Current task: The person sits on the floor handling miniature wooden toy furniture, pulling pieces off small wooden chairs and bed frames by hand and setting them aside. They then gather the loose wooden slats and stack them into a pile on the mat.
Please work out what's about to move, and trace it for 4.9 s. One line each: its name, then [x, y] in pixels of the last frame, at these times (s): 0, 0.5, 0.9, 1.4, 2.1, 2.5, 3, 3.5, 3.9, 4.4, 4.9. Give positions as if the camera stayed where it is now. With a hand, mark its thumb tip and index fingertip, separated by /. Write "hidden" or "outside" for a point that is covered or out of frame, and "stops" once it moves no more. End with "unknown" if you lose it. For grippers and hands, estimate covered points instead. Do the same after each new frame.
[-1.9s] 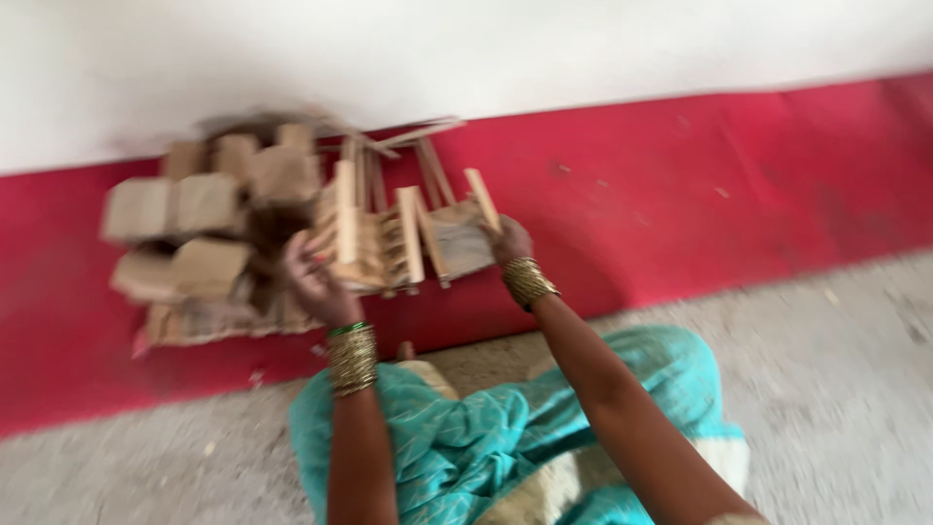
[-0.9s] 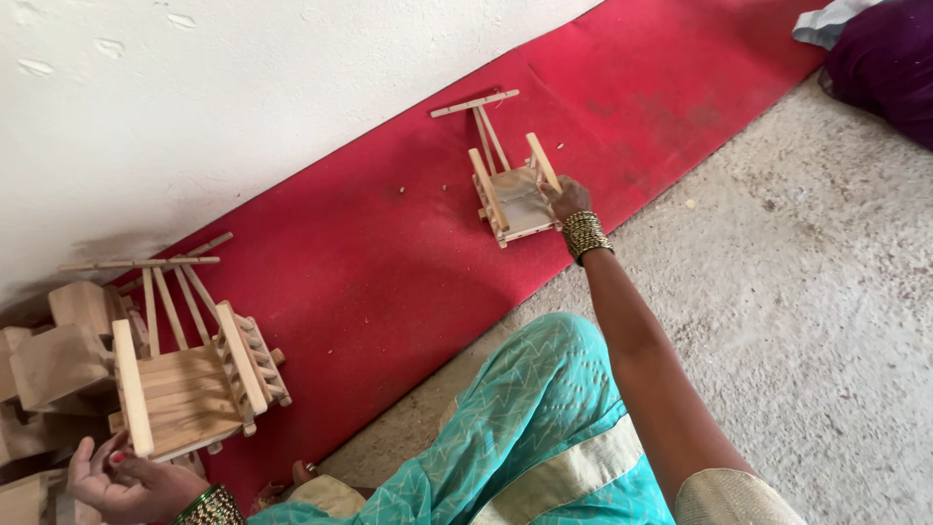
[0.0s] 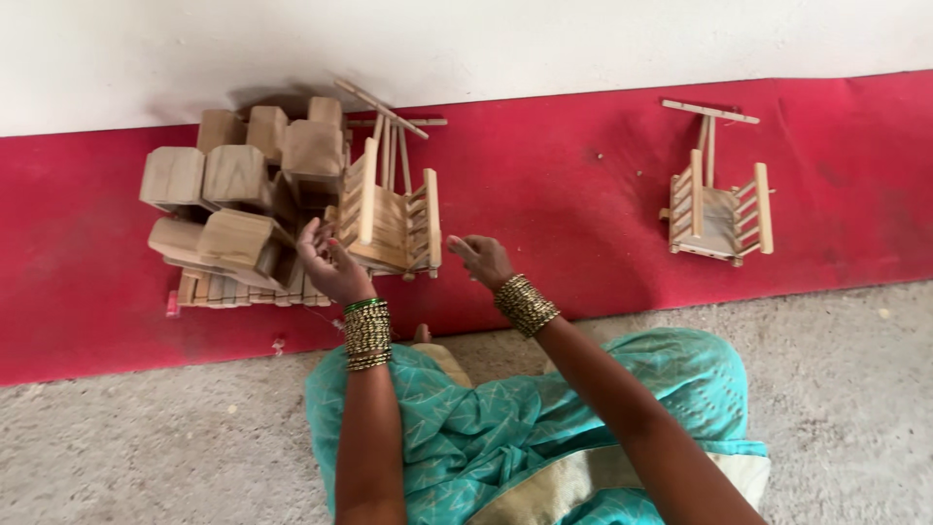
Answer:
wooden toy cart with tall rails: [386, 226] [386, 222] [434, 207] [677, 188] [802, 242] [789, 242] [807, 240] stops
wooden toy cart with brown floor: [407, 235] [407, 235] [407, 235] [407, 235] [407, 235] [407, 235] [407, 235] [407, 235] [407, 235] [399, 231] [570, 214]
left hand: [331, 233]/[314, 221] [328, 229]/[322, 219] [285, 248]/[286, 232] [285, 244]/[261, 239] unknown
right hand: [449, 240]/[453, 252] [425, 232]/[441, 224] [480, 221]/[492, 201] [724, 217]/[729, 221] [843, 251]/[855, 246] [825, 247]/[855, 244] [655, 214]/[672, 224] [666, 214]/[681, 231] [577, 200]/[592, 210] [436, 233]/[442, 243] [603, 223]/[608, 225]

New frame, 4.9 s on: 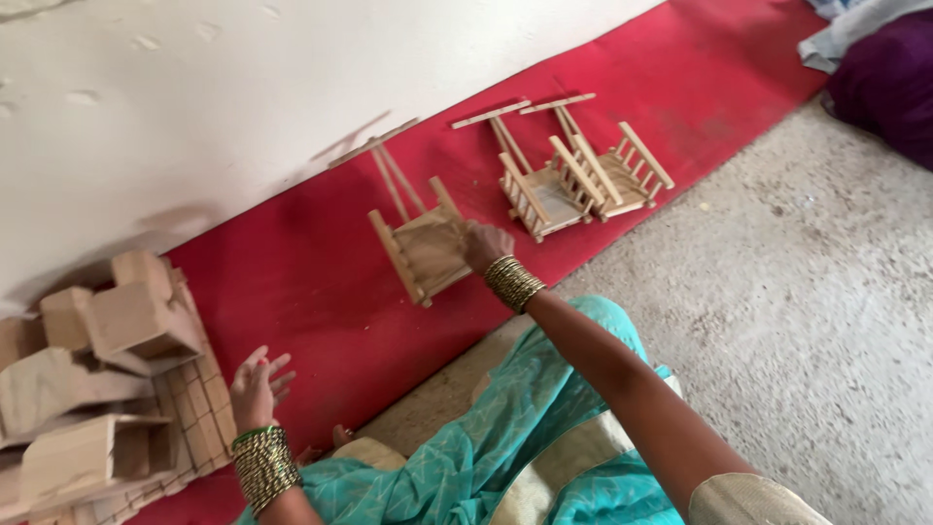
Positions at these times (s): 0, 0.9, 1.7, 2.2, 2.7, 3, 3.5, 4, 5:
wooden toy cart with greyish floor: [551, 197] [551, 197] [551, 197] [554, 201] [551, 202] [551, 202] [551, 202] [549, 204] [575, 198]
wooden toy cart with brown floor: [427, 248] [484, 224] stops
left hand: [260, 358]/[263, 348] [260, 369]/[261, 358] [260, 370]/[261, 361] [259, 370]/[257, 366] [258, 372]/[257, 365] [253, 373]/[251, 371] [266, 354]/[259, 364] [254, 371]/[249, 376] [256, 371]/[256, 365]
right hand: [464, 238]/[470, 238] [507, 207]/[524, 214] [596, 181]/[599, 187] [595, 191]/[599, 200] [578, 183]/[589, 186] [645, 182]/[665, 173] [656, 156]/[653, 162] [580, 196]/[599, 199] [513, 212]/[529, 220]

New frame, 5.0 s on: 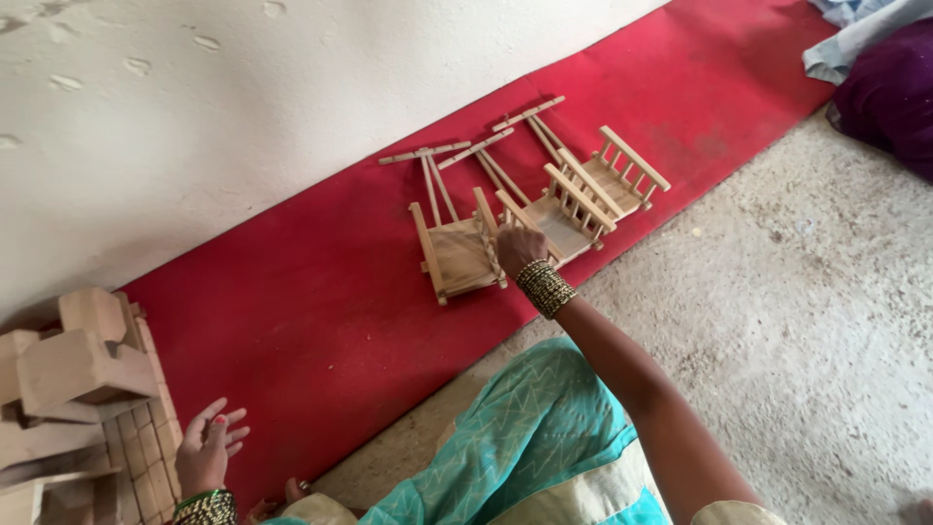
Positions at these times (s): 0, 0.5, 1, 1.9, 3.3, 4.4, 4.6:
boxy wooden holder: [85, 357] [85, 357] [85, 357] [100, 335] [477, 153] [478, 145] [478, 145]
left hand: [218, 411]/[221, 402] [225, 402]/[228, 390] [226, 377]/[225, 366] [137, 462]/[125, 469] [112, 468]/[89, 472] outside outside
right hand: [494, 237]/[511, 245] [518, 234]/[523, 239] [423, 225]/[417, 225] [103, 336]/[110, 348] [502, 148]/[503, 150] [113, 455]/[123, 470] [97, 464]/[113, 467]

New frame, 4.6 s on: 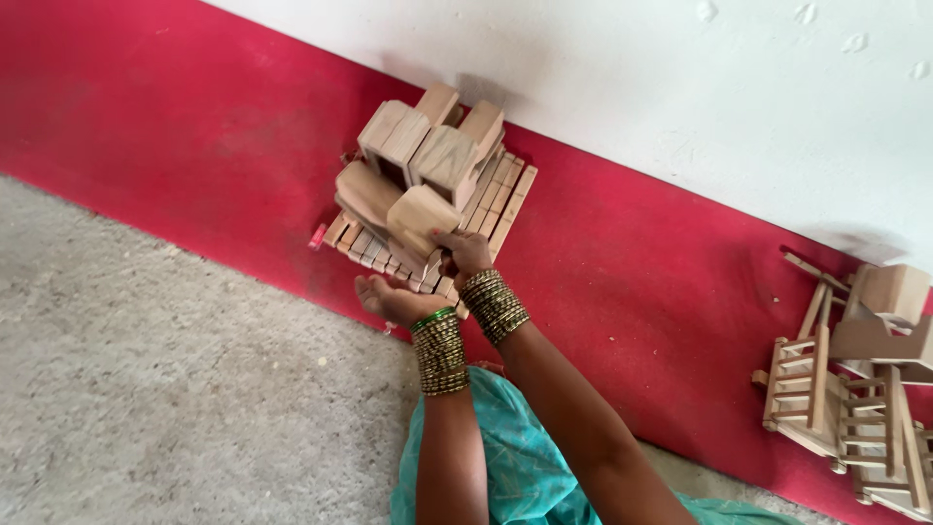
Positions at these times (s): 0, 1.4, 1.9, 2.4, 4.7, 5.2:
boxy wooden holder: [401, 213] outside outside stops
boxy wooden holder: [455, 155] [455, 155] [455, 155] [455, 155] outside outside
right hand: [435, 230]/[435, 241] outside outside [766, 277]/[752, 271] outside outside

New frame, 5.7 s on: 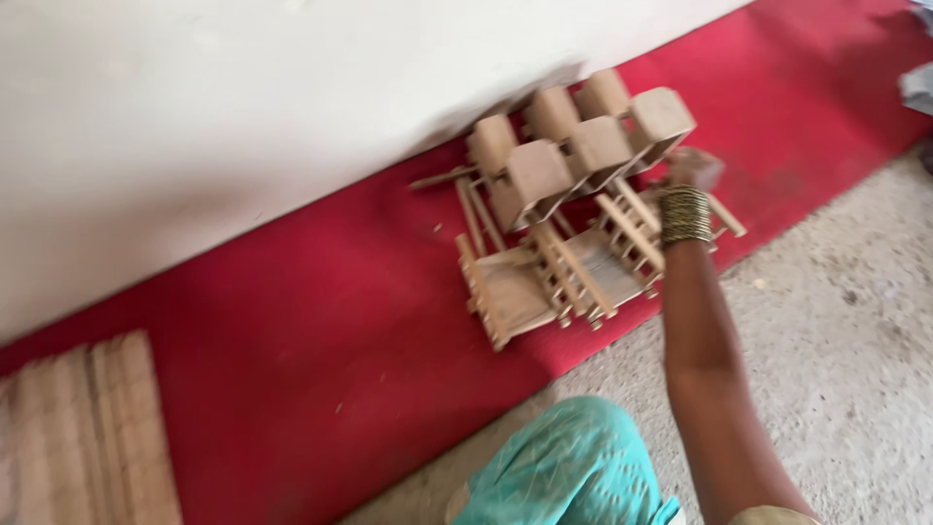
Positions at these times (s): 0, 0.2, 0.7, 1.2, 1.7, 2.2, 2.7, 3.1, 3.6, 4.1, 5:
boxy wooden holder: outside outside outside outside [61, 375] [325, 227] [439, 176] [436, 190] [434, 194] [428, 201] [428, 201]
notched wooden slat: [153, 430] [153, 430] [153, 430] [153, 430] [153, 430] [153, 430] [153, 430] [153, 430] [153, 430] [153, 430] [177, 413]
right hand: [672, 141]/[672, 141] [651, 138]/[646, 135] [191, 365]/[187, 366] outside [100, 349]/[109, 353] [371, 236]/[373, 237] [473, 169]/[475, 174] [448, 190]/[452, 197] [443, 194]/[450, 197] [377, 301]/[376, 297] [362, 355]/[356, 343]

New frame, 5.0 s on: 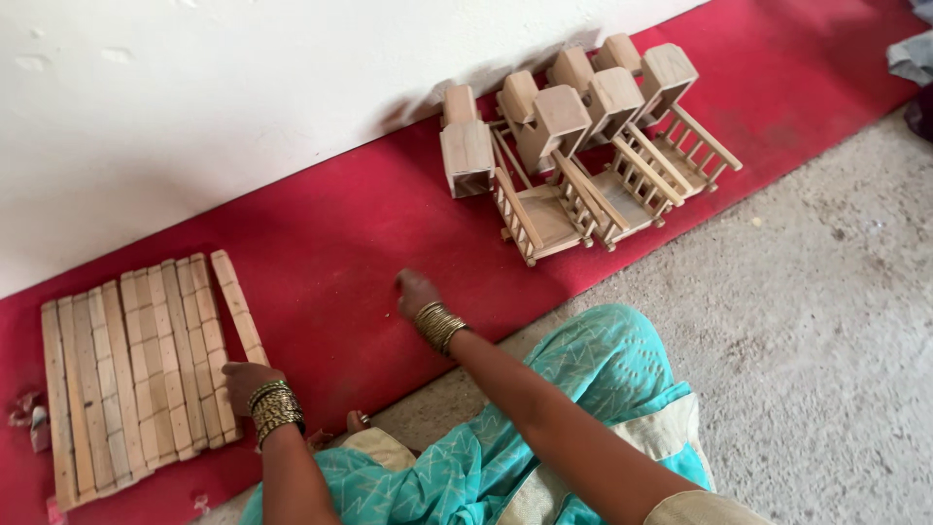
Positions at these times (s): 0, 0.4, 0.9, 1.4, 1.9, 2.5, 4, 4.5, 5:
notched wooden slat: [242, 321] [328, 265] [513, 119] [516, 162] stops
notched wooden slat: [217, 346] [217, 346] [217, 346] [217, 346] [217, 346] [215, 322] [406, 133] [515, 150] [514, 143]
notched wooden slat: [203, 350] [203, 350] [203, 350] [203, 350] [203, 350] [203, 350] [212, 314] [382, 190] [506, 153]
left hand: [271, 370]/[230, 376] [329, 295]/[333, 289] [257, 356]/[229, 362] [233, 390]/[181, 393] [207, 378]/[163, 400] [234, 337]/[216, 351] [215, 343]/[213, 345] [370, 215]/[377, 213] [500, 171]/[497, 172]
right hand: [398, 291]/[393, 280] [329, 314]/[339, 324] [512, 190]/[534, 181] [522, 210]/[544, 211] [511, 182]/[515, 182] [357, 286]/[355, 282] [450, 220]/[464, 201] [518, 198]/[535, 207] [524, 185]/[519, 203]

